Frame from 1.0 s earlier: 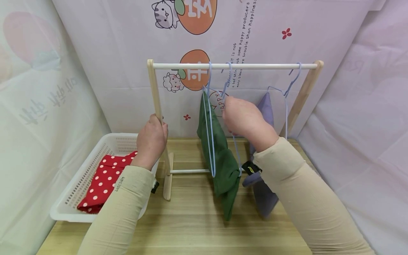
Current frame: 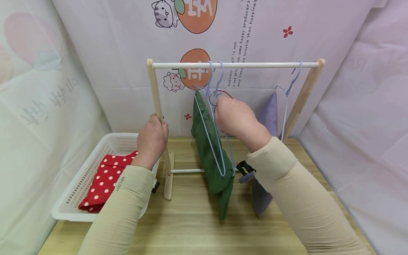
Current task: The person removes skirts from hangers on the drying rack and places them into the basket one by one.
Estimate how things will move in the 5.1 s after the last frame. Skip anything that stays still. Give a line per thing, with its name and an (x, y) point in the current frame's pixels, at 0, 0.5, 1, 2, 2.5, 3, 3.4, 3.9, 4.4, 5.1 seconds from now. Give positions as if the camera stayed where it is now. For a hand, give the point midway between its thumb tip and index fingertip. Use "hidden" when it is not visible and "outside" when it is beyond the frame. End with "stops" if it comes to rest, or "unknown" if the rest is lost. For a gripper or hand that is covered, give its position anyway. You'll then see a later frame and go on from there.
left hand: (167, 123) (166, 123) (166, 122) (166, 122) (166, 122) (168, 124) (168, 126) (166, 122) (168, 123) (189, 144)
right hand: (224, 111) (223, 111) (222, 110) (217, 104) (216, 100) stops

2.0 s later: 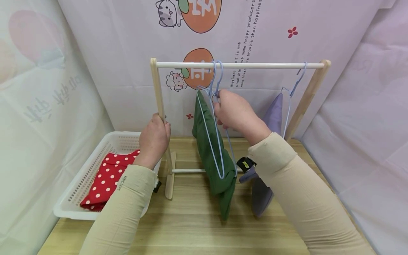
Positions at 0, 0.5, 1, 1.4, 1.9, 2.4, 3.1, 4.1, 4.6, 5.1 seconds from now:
left hand: (169, 122) (169, 122) (170, 124) (171, 126) (168, 121) (171, 122) (191, 145) (210, 160) (205, 158) (198, 155)

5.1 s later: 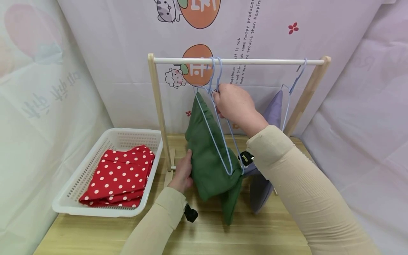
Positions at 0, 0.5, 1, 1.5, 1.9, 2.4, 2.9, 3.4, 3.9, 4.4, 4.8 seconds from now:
green skirt: (213, 156) (210, 156) (207, 156) (206, 156) (206, 156) (206, 155) (205, 155) (204, 156) (202, 158) stops
left hand: (197, 152) (190, 149) (185, 147) (183, 145) (182, 143) (182, 140) (180, 139) (177, 138) (174, 139) (170, 137) (166, 136)

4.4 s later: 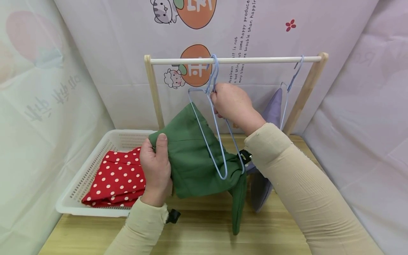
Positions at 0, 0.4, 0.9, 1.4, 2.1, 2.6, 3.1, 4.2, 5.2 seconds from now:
green skirt: (197, 157) (195, 157) (194, 157) (192, 157) (190, 157) (189, 157) (188, 157) (184, 158) (180, 158)
left hand: (168, 137) (164, 137) (160, 137) (158, 138) (153, 140) (151, 140) (150, 142) (144, 144) (139, 145)

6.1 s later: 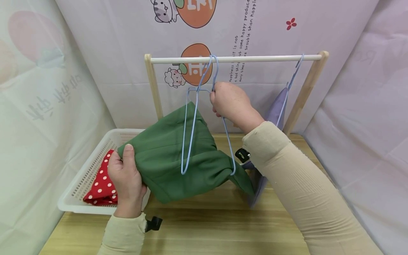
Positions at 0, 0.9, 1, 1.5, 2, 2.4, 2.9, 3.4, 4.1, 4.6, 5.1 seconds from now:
green skirt: (178, 157) (175, 157) (174, 157) (173, 157) (172, 157) (171, 157) (170, 157) (168, 157) (166, 157) stops
left hand: (134, 145) (128, 147) (127, 148) (124, 148) (121, 149) (119, 150) (116, 150) (113, 150) (108, 151) (104, 152) (100, 151)

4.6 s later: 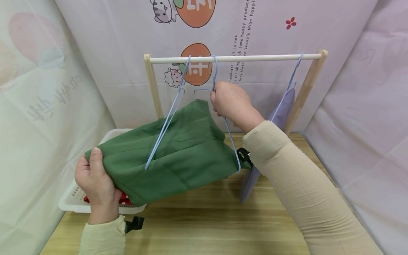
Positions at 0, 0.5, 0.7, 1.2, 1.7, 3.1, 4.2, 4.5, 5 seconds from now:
green skirt: (164, 157) (163, 156) (162, 156) (161, 157) (159, 157) (130, 175) (135, 176) stops
left hand: (104, 152) (100, 151) (98, 151) (95, 152) (90, 154) (70, 145) (105, 125) (113, 128) (120, 132)

